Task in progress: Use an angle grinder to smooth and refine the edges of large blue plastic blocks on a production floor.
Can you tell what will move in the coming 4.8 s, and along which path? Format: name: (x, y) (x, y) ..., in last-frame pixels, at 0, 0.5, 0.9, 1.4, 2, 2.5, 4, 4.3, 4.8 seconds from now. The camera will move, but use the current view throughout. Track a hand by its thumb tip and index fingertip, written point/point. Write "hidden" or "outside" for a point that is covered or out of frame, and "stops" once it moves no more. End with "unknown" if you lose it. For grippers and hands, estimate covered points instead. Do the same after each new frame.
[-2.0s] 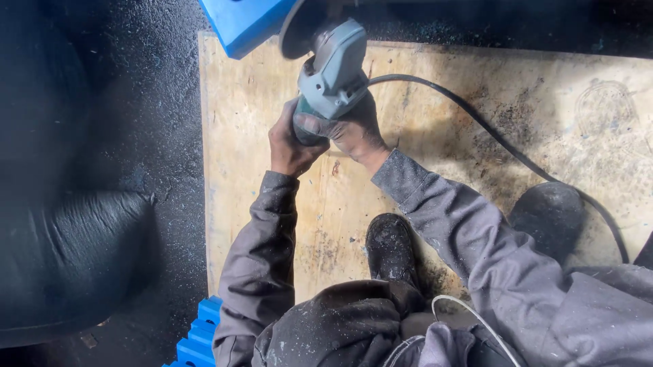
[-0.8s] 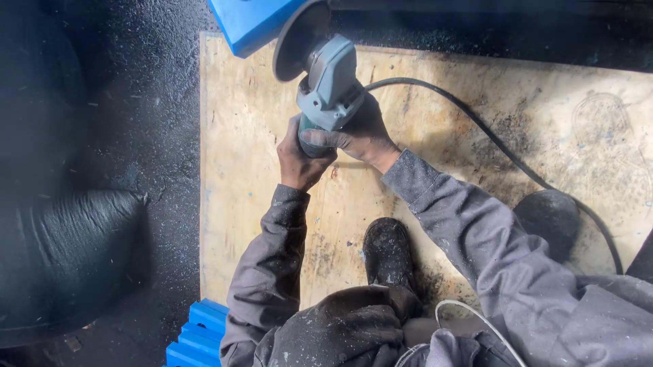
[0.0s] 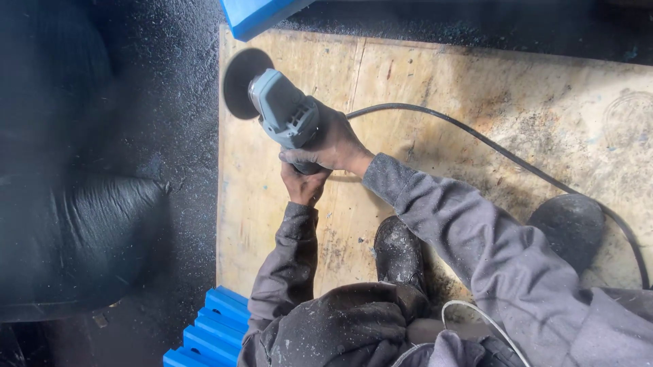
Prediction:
grey and teal corded angle grinder: (283, 112) (353, 60) (441, 8) (409, 9) (388, 31) (390, 25) outside outside outside
left hand: (331, 163)/(302, 142) (352, 126)/(335, 89) (399, 84)/(394, 25) (370, 90)/(366, 35) (363, 121)/(343, 76) (372, 111)/(350, 77) (480, 51)/outside (546, 17)/outside outside
right hand: (283, 157)/(291, 113) (337, 111)/(351, 52) (410, 36)/outside (383, 36)/(399, 10) (383, 65)/(387, 29) (377, 62)/(392, 17) outside outside outside

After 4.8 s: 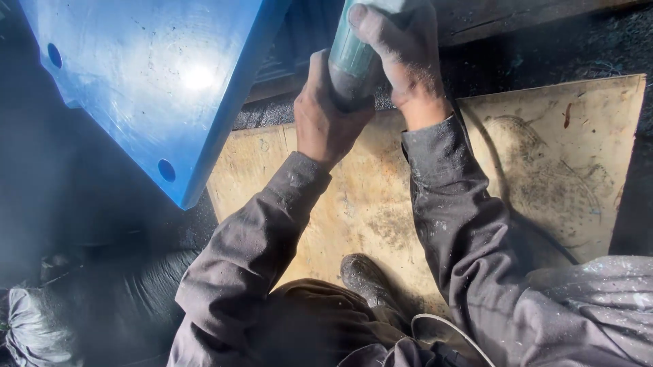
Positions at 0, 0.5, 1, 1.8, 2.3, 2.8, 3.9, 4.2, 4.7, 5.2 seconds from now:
grey and teal corded angle grinder: (362, 31) (285, 141) (232, 230) (354, 115) (346, 109) (268, 210) (235, 247) (238, 242) (262, 210) (241, 246)
left hand: (370, 93)/(336, 52) (299, 195)/(271, 168) (271, 257)/(244, 242) (357, 178)/(325, 137) (357, 161)/(320, 130) (289, 260)/(256, 244) (277, 288)/(254, 283) (280, 282)/(255, 278) (301, 256)/(264, 242) (280, 279)/(256, 277)
right hand: (358, 21)/(355, 18) (265, 178)/(274, 139) (224, 267)/(234, 230) (363, 117)/(330, 107) (373, 93)/(323, 88) (277, 219)/(248, 214) (227, 257)/(230, 250) (231, 252)/(233, 246) (260, 220)/(251, 213) (231, 252)/(234, 252)

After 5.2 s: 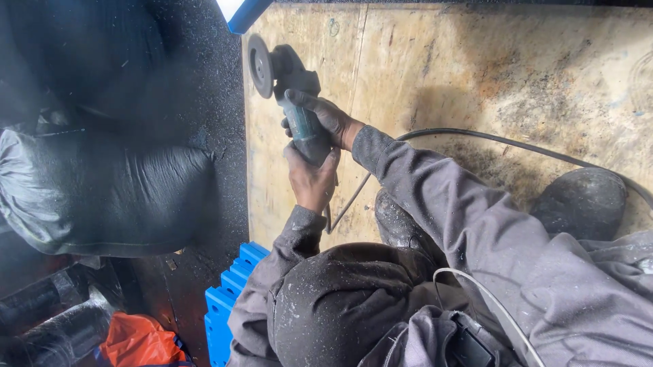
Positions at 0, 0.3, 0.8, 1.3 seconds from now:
grey and teal corded angle grinder: (299, 98) (299, 77) outside outside
left hand: (334, 150)/(303, 144) (337, 136)/(301, 127) (425, 95)/(380, 51) (492, 57)/outside
right hand: (292, 93)/(284, 109) (298, 75)/(284, 90) outside outside

